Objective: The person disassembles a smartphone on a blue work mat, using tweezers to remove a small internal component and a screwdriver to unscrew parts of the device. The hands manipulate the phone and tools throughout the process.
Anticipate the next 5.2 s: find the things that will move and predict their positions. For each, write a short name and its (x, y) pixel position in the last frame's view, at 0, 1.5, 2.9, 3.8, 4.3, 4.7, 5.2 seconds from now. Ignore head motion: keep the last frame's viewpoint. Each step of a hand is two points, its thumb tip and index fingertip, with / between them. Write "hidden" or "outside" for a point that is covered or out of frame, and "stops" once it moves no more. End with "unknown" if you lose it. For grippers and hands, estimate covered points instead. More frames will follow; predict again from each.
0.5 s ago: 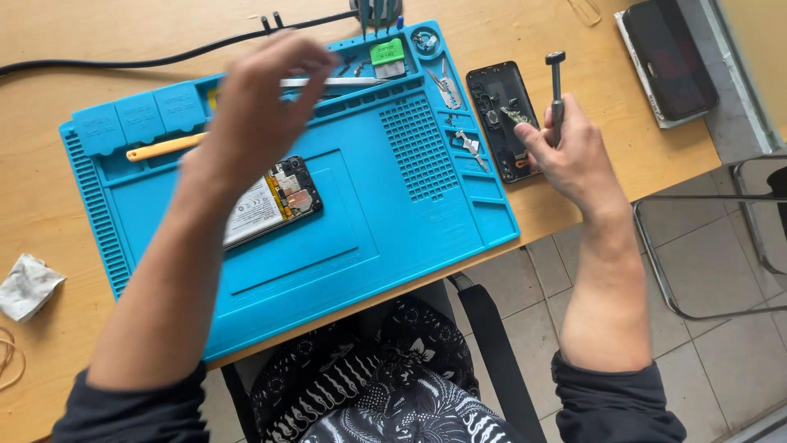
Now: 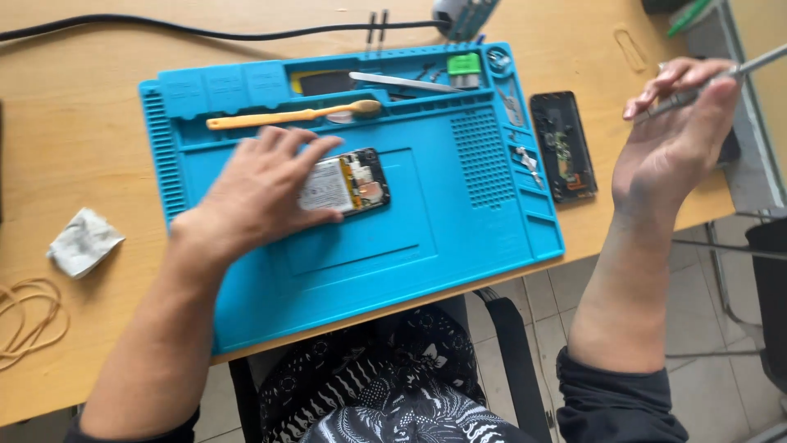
dark precision screwdriver: (695, 90) (392, 97) stops
opened smartphone with exposed battery: (326, 188) (319, 158) stops
left hand: (338, 221)/(340, 138) (335, 195)/(337, 134) stops
right hand: (713, 83)/(680, 85) (378, 121)/(401, 75) (380, 118)/(406, 72) (380, 123)/(403, 74) (382, 118)/(404, 70) (383, 115)/(402, 64) (379, 121)/(399, 72)

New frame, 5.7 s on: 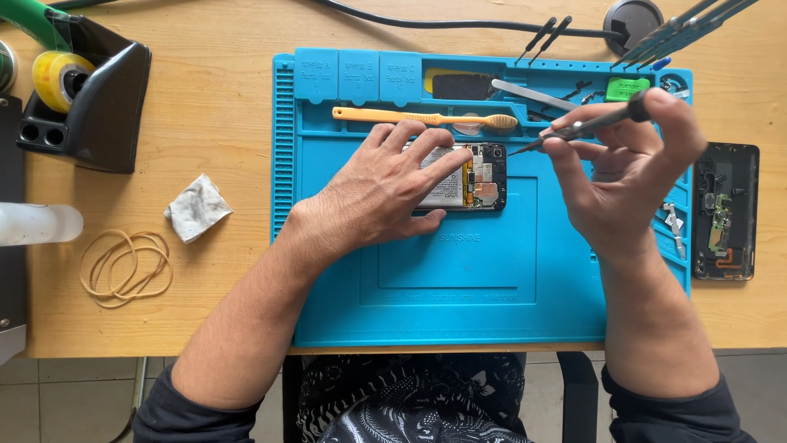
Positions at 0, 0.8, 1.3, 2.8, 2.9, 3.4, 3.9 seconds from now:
dark precision screwdriver: (588, 127) (551, 127) (552, 127) (535, 134) (539, 123) (533, 132) (559, 125)
left hand: (442, 213)/(467, 153) (441, 213)/(467, 154) (438, 215)/(468, 153) (430, 158)/(440, 103) (417, 132)/(420, 85) (503, 122)/(516, 78) (550, 131)/(545, 134)
right hand: (550, 139)/(639, 107) (520, 147)/(581, 108) (518, 150)/(582, 95) (510, 149)/(564, 92) (515, 142)/(569, 89) (511, 147)/(561, 109) (535, 138)/(584, 114)

